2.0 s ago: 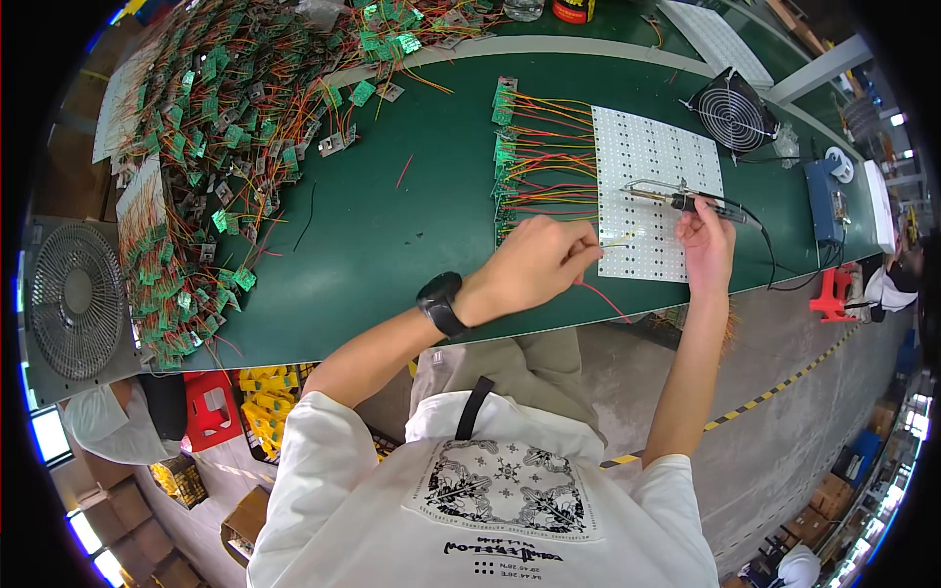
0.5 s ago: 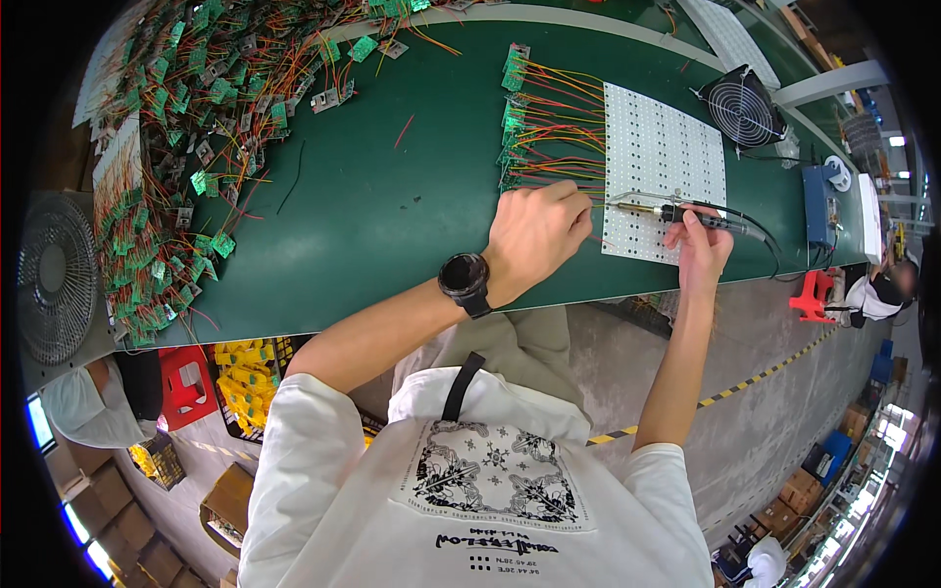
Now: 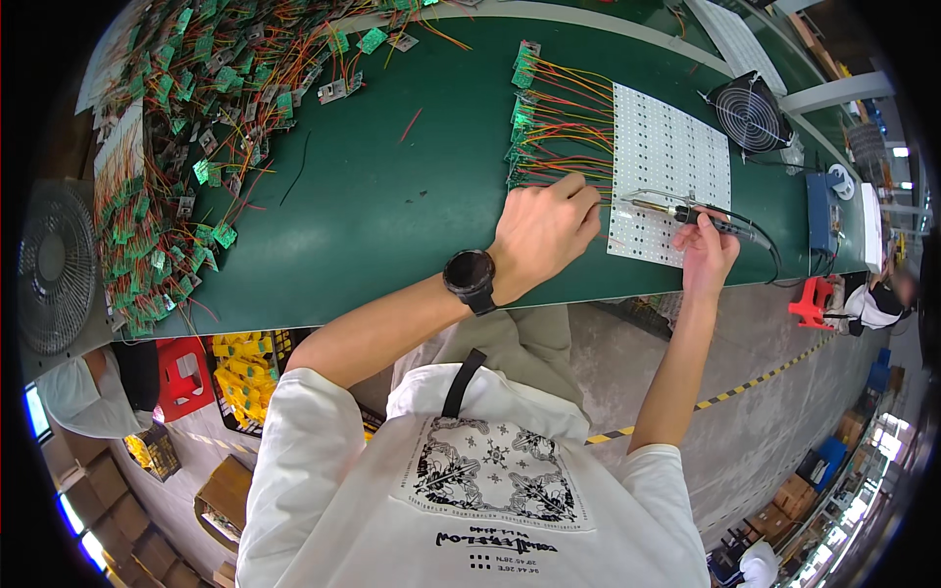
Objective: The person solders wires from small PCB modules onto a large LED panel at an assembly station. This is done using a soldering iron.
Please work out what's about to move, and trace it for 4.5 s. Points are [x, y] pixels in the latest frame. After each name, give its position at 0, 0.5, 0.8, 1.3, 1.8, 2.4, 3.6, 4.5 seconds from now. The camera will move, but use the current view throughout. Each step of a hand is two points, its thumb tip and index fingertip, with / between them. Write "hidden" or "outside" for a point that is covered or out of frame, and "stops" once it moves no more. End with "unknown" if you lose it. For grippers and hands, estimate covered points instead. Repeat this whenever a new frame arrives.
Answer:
small green PCB module with wires: hidden hidden hidden hidden hidden hidden [346, 82] [323, 121]
left hand: [594, 212]/[590, 208] [608, 257]/[588, 243] [607, 253]/[587, 241] [593, 217]/[586, 212] [593, 214]/[586, 209] [592, 215]/[586, 210] [369, 82]/[344, 72] [319, 94]/[315, 86]

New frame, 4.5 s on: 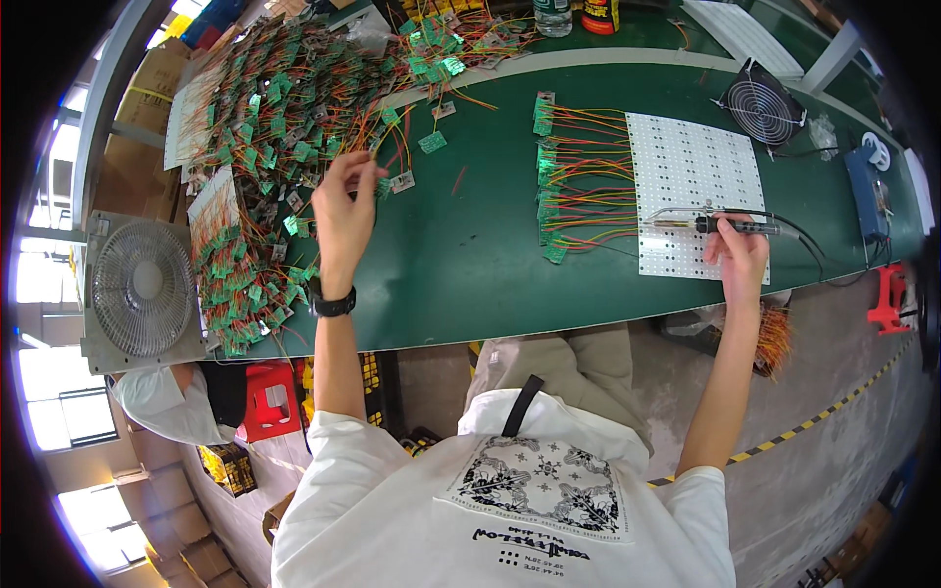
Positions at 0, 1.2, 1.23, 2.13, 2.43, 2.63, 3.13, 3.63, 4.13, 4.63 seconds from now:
small green PCB module with wires: [381, 187] hidden hidden hidden hidden hidden hidden hidden [553, 254] [549, 251]
left hand: [374, 166]/[370, 159] [621, 250]/[622, 250] [615, 250]/[615, 249] [617, 237]/[613, 234] [617, 235]/[614, 231] [616, 236]/[614, 233] [617, 237]/[614, 236] [628, 254]/[622, 239] [627, 261]/[621, 252] [617, 254]/[620, 244]

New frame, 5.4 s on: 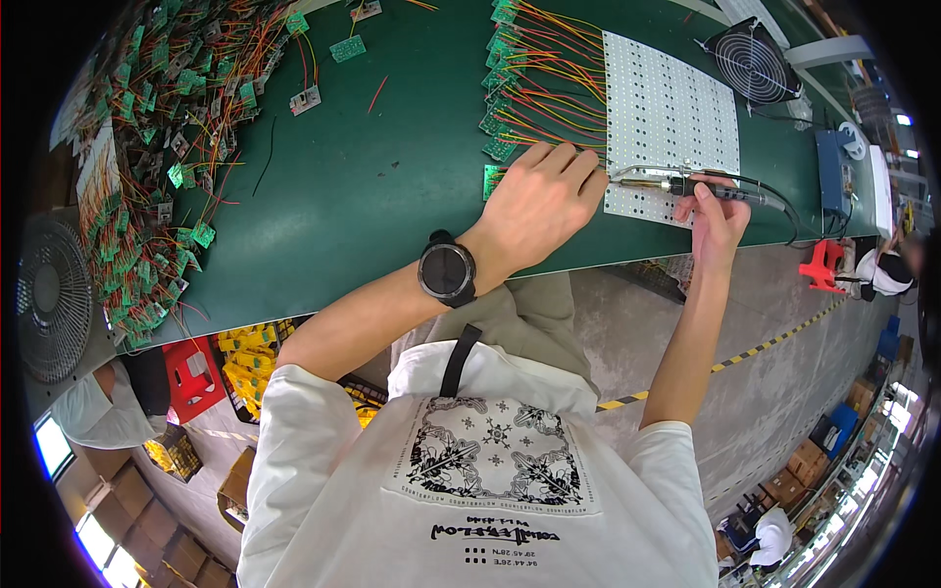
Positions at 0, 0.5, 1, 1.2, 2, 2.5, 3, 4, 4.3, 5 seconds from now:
small green PCB module with wires: [304, 100] [304, 100] [304, 100] [283, 110] [530, 257] hidden hidden hidden hidden hidden
left hand: [576, 196]/[588, 180] [576, 203]/[585, 183] [320, 89]/[283, 95] [305, 105]/[285, 103] [549, 230]/[554, 229] [596, 200]/[601, 196] [576, 198]/[574, 192] [566, 194]/[565, 194] [565, 193]/[568, 189] [570, 212]/[570, 200]
right hand: [699, 188]/[696, 175] [711, 177]/[707, 167] [706, 172]/[698, 162] [699, 170]/[693, 162] [701, 172]/[695, 164] [702, 173]/[698, 165] [717, 188]/[718, 179] [697, 192]/[693, 180] [698, 192]/[694, 180] [706, 191]/[703, 179]

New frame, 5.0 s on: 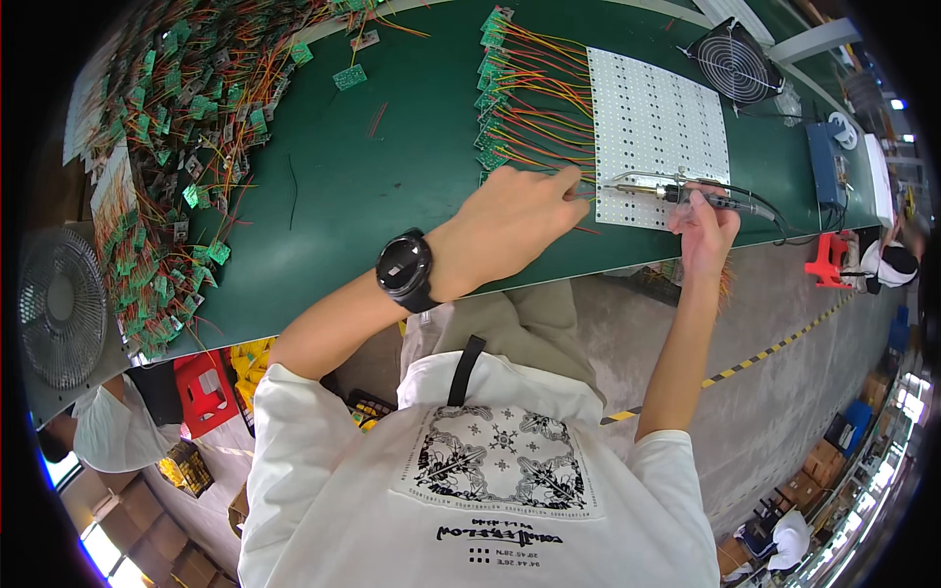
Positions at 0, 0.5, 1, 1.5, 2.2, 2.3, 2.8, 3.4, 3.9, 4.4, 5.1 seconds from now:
small green PCB module with wires: [348, 78] [348, 78] [348, 78] [348, 78] [348, 78] [348, 78] [348, 78] outside [469, 25] stops
small green PCB module with wires: hidden hidden hidden hidden hidden hidden hidden hidden hidden outside [306, 115]
left hand: [562, 225]/[562, 213] [594, 218]/[596, 211] [573, 215]/[574, 210] [572, 211]/[572, 206] [571, 211]/[572, 205] [570, 211]/[571, 205] [369, 57]/[334, 57] [389, 14]/[388, 11] [376, 40]/[349, 33] [363, 5]/outside [296, 105]/[291, 80]

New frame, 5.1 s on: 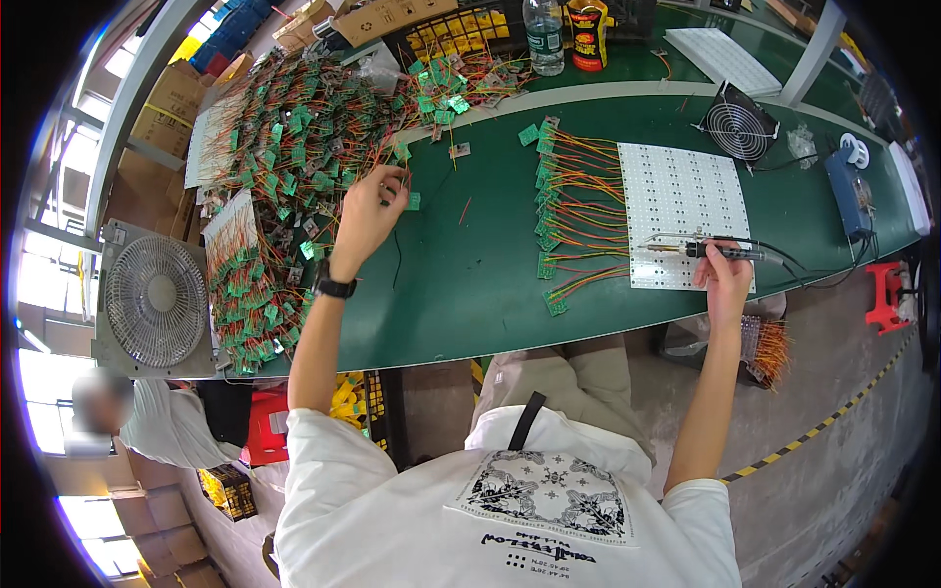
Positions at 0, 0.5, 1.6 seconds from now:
small green PCB module with wires: [412, 201] [579, 362] hidden
left hand: [404, 193]/[400, 173] [591, 332]/[588, 334] [621, 267]/[622, 268]

